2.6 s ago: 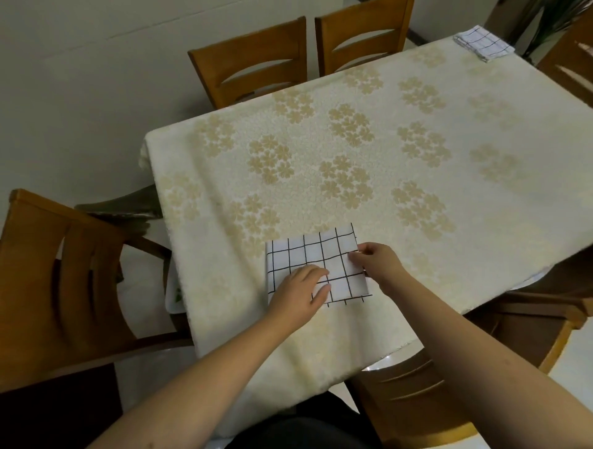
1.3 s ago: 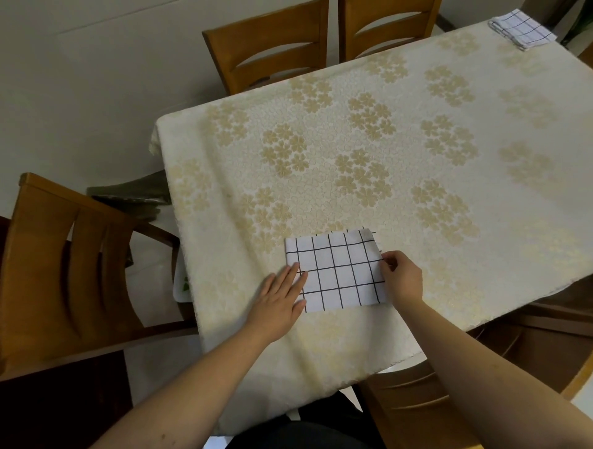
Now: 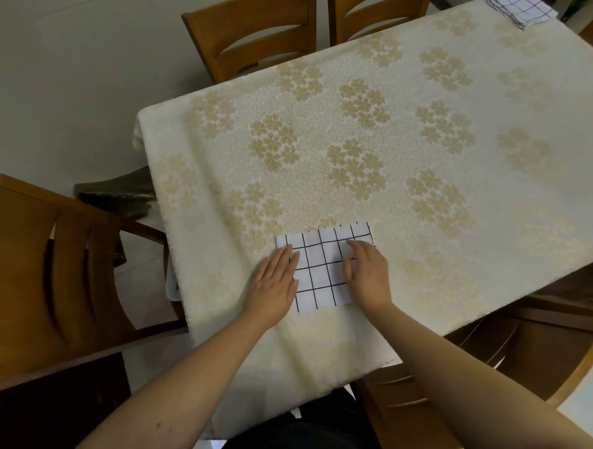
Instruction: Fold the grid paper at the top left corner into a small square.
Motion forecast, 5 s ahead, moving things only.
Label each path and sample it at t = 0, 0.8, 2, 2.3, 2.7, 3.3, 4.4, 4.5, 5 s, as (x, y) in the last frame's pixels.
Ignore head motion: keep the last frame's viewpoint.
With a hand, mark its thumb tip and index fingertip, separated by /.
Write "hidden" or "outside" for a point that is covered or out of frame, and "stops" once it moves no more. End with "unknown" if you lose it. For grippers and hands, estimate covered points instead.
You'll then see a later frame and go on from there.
white grid-patterned cloth: (326, 267) (327, 269) (305, 269) (304, 274) (293, 289) (293, 312) (290, 296) stops
left hand: (293, 279)/(290, 255) (276, 255)/(273, 234) (254, 238)/(264, 234) (260, 243)/(281, 251) (262, 278)/(269, 265) (251, 286)/(264, 287) (274, 323)/(280, 301) (279, 320)/(283, 293) (247, 294)/(247, 281)
right hand: (350, 258)/(350, 243) (355, 275)/(367, 250) (334, 273)/(322, 274) (325, 274)/(324, 265) (330, 297)/(330, 289) (341, 283)/(330, 282) (311, 322)/(305, 296) (303, 319)/(299, 294) (331, 286)/(338, 274)

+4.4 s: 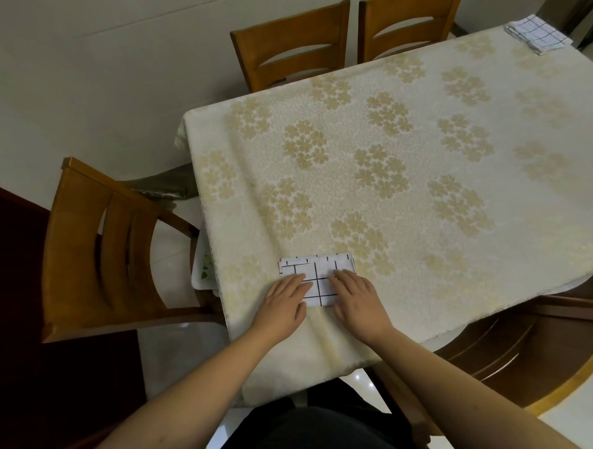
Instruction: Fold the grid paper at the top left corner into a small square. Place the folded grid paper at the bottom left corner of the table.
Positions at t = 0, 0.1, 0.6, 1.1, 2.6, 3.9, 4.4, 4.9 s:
white grid-patterned cloth: (317, 280) (317, 279) (318, 279) (318, 282) (336, 327) outside outside outside
left hand: (303, 302)/(308, 284) (307, 300)/(311, 278) (278, 275)/(279, 264) (293, 283)/(290, 283) (293, 298)/(298, 300) outside outside outside
right hand: (338, 303)/(332, 280) (330, 301)/(326, 279) (356, 273)/(362, 263) (346, 277)/(348, 281) (382, 340)/(380, 340) outside outside outside

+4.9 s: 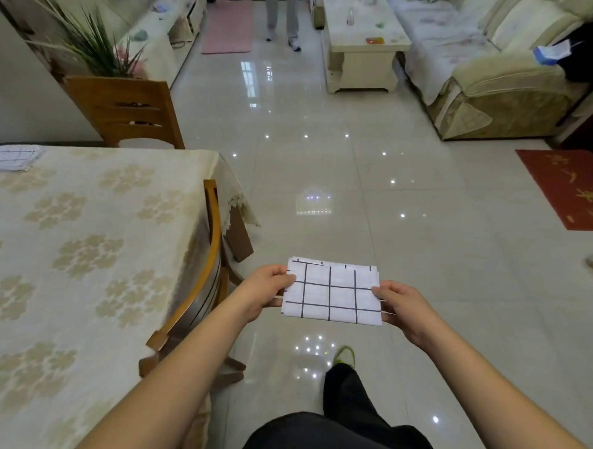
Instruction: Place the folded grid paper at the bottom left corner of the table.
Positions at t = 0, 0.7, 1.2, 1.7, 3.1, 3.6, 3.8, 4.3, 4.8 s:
white grid-patterned cloth: (333, 292) (319, 186) (286, 130) (279, 94) (184, 48) (147, 46) (123, 47) (79, 51) (35, 53)
left hand: (293, 278)/(296, 278) (292, 184)/(292, 185) (261, 128)/(261, 130) (258, 92)/(258, 94) (168, 51)/(169, 51) (131, 46)/(132, 50) (106, 47)/(108, 50) (64, 52)/(66, 57) (25, 56)/(27, 59)
right hand: (373, 289)/(367, 292) (348, 180)/(346, 182) (310, 124)/(309, 126) (298, 88)/(296, 88) (196, 40)/(195, 42) (156, 39)/(157, 43) (133, 42)/(134, 43) (83, 43)/(84, 47) (36, 46)/(37, 49)

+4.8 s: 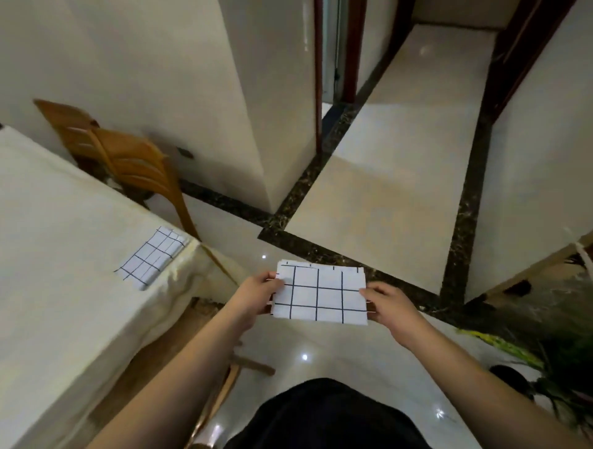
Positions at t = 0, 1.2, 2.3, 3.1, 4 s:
white grid-patterned cloth: (320, 293) (195, 231) (151, 251) stops
left hand: (282, 281)/(286, 281) (168, 246)/(168, 249) (125, 270)/(127, 275) (149, 262)/(144, 259) (135, 264)/(126, 266)
right hand: (358, 291)/(356, 291) (215, 212)/(216, 215) (169, 231)/(172, 231) (159, 254)/(156, 252) (162, 240)/(150, 229)

